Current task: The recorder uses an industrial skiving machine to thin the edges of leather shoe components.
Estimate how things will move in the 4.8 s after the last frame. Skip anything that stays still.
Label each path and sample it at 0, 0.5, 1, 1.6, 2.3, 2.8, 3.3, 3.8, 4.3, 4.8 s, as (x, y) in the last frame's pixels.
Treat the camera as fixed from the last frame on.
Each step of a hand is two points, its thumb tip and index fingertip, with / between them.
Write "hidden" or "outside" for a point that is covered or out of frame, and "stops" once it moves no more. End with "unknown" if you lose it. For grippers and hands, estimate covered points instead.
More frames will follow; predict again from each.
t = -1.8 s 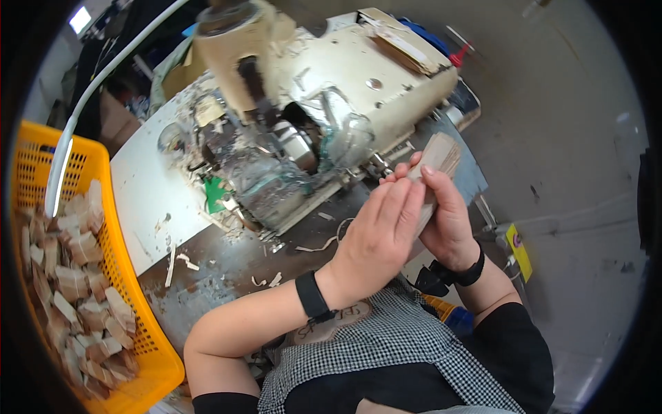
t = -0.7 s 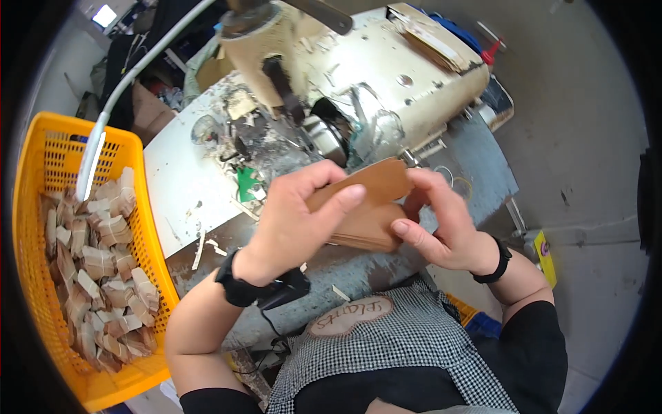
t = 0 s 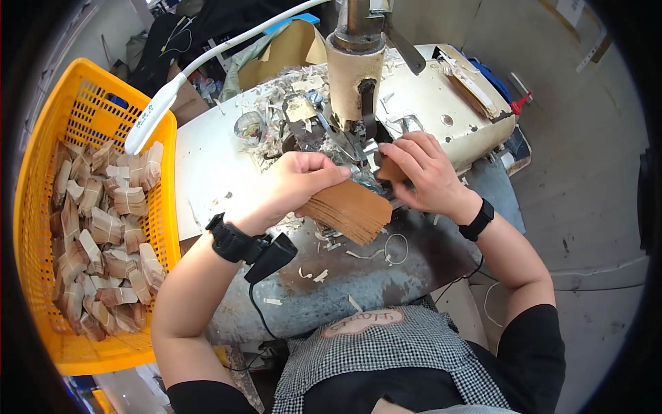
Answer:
stack of brown leather pieces: (348, 209) (331, 200) (340, 206) (348, 209) (352, 208) (344, 224) stops
small bunch of brown leather pieces: (391, 171) (414, 197) (402, 176) (400, 170) (401, 172) (410, 178) (407, 181) (407, 184) stops
left hand: (343, 176)/(337, 186) (324, 175)/(324, 177) (331, 172)/(329, 179) (334, 170)/(331, 180) (349, 189)/(345, 194) (340, 196)/(340, 202) (337, 200)/(337, 207) stops
right hand: (400, 176)/(388, 146) (400, 184)/(401, 175) (398, 167)/(394, 154) (407, 164)/(404, 156) (409, 169)/(405, 156) (405, 172)/(409, 160) (405, 175)/(400, 159) (401, 173)/(401, 163) stops

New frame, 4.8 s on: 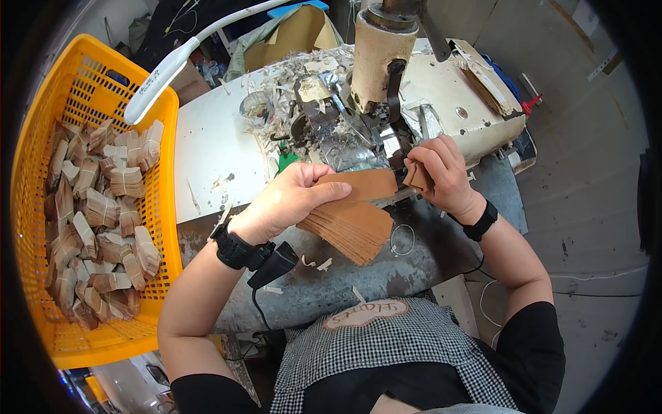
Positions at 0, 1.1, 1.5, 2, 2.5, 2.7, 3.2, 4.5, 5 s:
stack of brown leather pieces: (352, 215) (353, 216) (354, 218) (353, 217) (353, 217) (353, 217) (344, 217) (355, 197) (342, 196)
small bunch of brown leather pieces: (418, 176) (417, 177) (416, 178) (417, 178) (420, 177) (421, 178) (440, 171) (416, 164) (431, 165)
left hand: (349, 186)/(349, 195) (349, 188)/(346, 193) (349, 188)/(346, 194) (349, 189)/(346, 195) (349, 189)/(347, 195) (349, 188)/(347, 195) (341, 178)/(342, 192) (348, 171)/(345, 177) (336, 165)/(331, 173)
right hand: (413, 166)/(413, 155) (411, 166)/(412, 157) (409, 165)/(412, 157) (411, 166)/(412, 157) (414, 166)/(414, 157) (414, 165)/(415, 156) (421, 152)/(425, 148) (403, 159)/(418, 147) (407, 160)/(424, 144)

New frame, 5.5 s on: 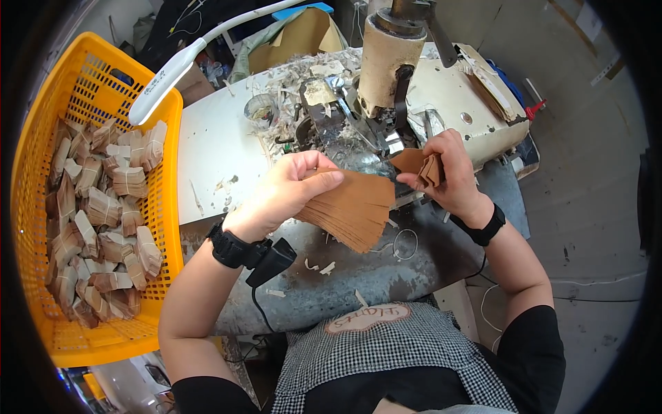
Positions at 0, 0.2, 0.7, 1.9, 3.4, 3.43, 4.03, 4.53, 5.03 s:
small bunch of brown leather pieces: (428, 170) (428, 175) (417, 175) (416, 180) (417, 183) (420, 184) (445, 176) (444, 168) (430, 161)
left hand: (340, 172)/(336, 180) (335, 166)/(331, 176) (343, 165)/(336, 176) (343, 172)/(337, 182) (343, 172)/(341, 185) (344, 174)/(341, 187) (341, 172)/(333, 185) (329, 155)/(329, 172) (340, 175)/(333, 184)
right hand: (405, 174)/(426, 153) (403, 178)/(425, 154) (412, 174)/(418, 152) (408, 173)/(416, 158) (407, 167)/(417, 159) (408, 167)/(418, 159) (423, 162)/(440, 153) (426, 154)/(441, 147) (412, 161)/(431, 143)

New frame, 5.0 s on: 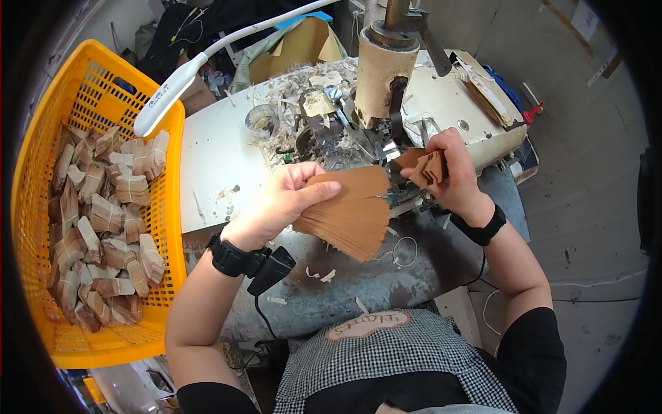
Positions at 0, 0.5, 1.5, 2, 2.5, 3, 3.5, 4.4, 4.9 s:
stack of brown leather pieces: (346, 210) (359, 214) (353, 217) (354, 222) (355, 226) stops
small bunch of brown leather pieces: (427, 169) (413, 174) (418, 175) stops
left hand: (338, 185)/(332, 194) (354, 188)/(349, 192) (346, 176)/(339, 187) unknown

